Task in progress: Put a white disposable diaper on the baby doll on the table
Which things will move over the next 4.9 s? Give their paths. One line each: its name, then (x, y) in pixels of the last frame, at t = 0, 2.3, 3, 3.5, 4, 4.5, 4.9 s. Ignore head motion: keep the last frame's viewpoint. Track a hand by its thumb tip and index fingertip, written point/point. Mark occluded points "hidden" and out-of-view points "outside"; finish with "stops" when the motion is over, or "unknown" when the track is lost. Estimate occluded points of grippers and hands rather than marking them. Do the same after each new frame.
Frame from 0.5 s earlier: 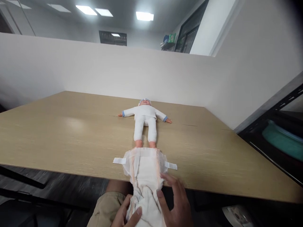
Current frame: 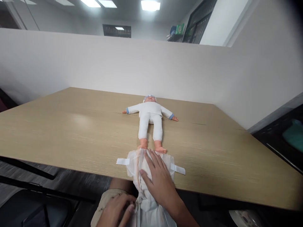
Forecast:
white disposable diaper: (148, 189) (148, 131) (148, 132) (148, 132) (148, 132) (148, 132) (150, 123)
baby doll in white outfit: (151, 113) (144, 101) (149, 109) stops
right hand: (143, 169)/(144, 152) (149, 120)/(146, 116) (159, 126)/(157, 118) (168, 139)/(159, 137) (169, 139)/(159, 136) (158, 143)/(154, 134) (163, 124)/(160, 126)

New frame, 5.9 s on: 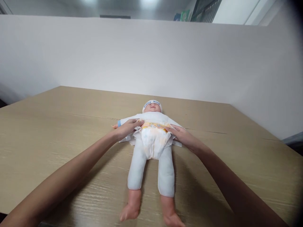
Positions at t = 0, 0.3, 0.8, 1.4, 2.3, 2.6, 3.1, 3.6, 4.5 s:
white disposable diaper: (154, 140) (154, 142) (154, 148) (154, 150) (155, 144) (149, 143) (148, 148) (149, 145) (150, 149)
left hand: (147, 120)/(143, 128) (139, 115)/(138, 114) (172, 139)/(168, 130) (172, 144)/(168, 130) (136, 131)/(139, 125) (130, 136)/(125, 135) (128, 127)/(121, 134) (141, 119)/(143, 124) (147, 172)/(144, 174)
right hand: (165, 127)/(163, 127) (178, 133)/(177, 130) (177, 144)/(183, 145) (178, 132)/(180, 141) (170, 145)/(163, 131) (160, 135)/(157, 126) (136, 136)/(137, 130) (143, 124)/(141, 118) (158, 170)/(156, 168)

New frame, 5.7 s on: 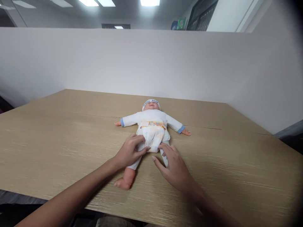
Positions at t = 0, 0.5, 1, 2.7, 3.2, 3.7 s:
white disposable diaper: (153, 136) (153, 138) (153, 138) outside outside outside
baby doll in white outfit: (152, 124) (153, 125) (152, 125) outside outside outside
left hand: (151, 146)/(143, 150) (148, 145)/(139, 137) (149, 144)/(148, 144) outside/(131, 226) unknown
right hand: (155, 156)/(156, 151) (160, 147)/(165, 145) (159, 147)/(162, 153) (203, 199)/(187, 172) outside outside

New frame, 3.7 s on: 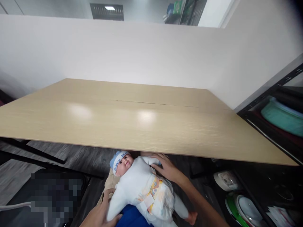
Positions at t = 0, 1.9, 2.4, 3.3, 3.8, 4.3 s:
white disposable diaper: (158, 199) hidden hidden (153, 169) (162, 178) (162, 178)
baby doll in white outfit: (142, 185) (141, 182) (136, 181) (131, 185) stops
left hand: (117, 211)/(119, 189) (175, 202)/(168, 184) (170, 204)/(168, 183) (163, 215)/(165, 195) (163, 213)/(164, 193) (164, 201)/(158, 198)

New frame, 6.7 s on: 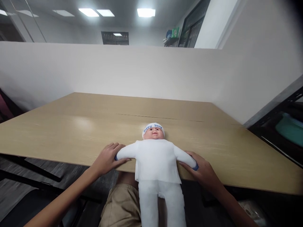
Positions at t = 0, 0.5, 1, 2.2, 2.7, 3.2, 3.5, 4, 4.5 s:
white disposable diaper: hidden (167, 186) (167, 186) (167, 186) (163, 207) (163, 207) (154, 186) (153, 187) (150, 175)
baby doll in white outfit: (157, 169) (152, 131) (152, 115) (150, 113) stops
left hand: (128, 158)/(126, 148) (134, 127)/(132, 123) (135, 114)/(131, 109) (154, 193)/(155, 193) (164, 198)/(159, 202) outside/(155, 207) (148, 184)/(147, 184) (149, 191)/(144, 194) (134, 163)/(139, 161)
right hand: (182, 160)/(182, 154) (171, 130)/(171, 127) (168, 117)/(169, 113) unknown

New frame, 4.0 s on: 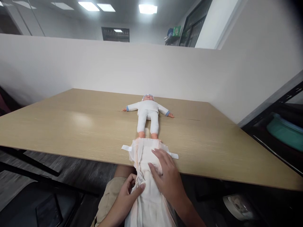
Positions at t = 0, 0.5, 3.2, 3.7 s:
white disposable diaper: (148, 178) (146, 168) (148, 126) (148, 126)
left hand: (145, 182)/(140, 185) (132, 156)/(136, 154) (141, 124)/(146, 119) (130, 132)/(141, 126)
right hand: (152, 163)/(152, 151) (142, 158)/(141, 143) (161, 123)/(155, 119) (164, 129)/(155, 128)

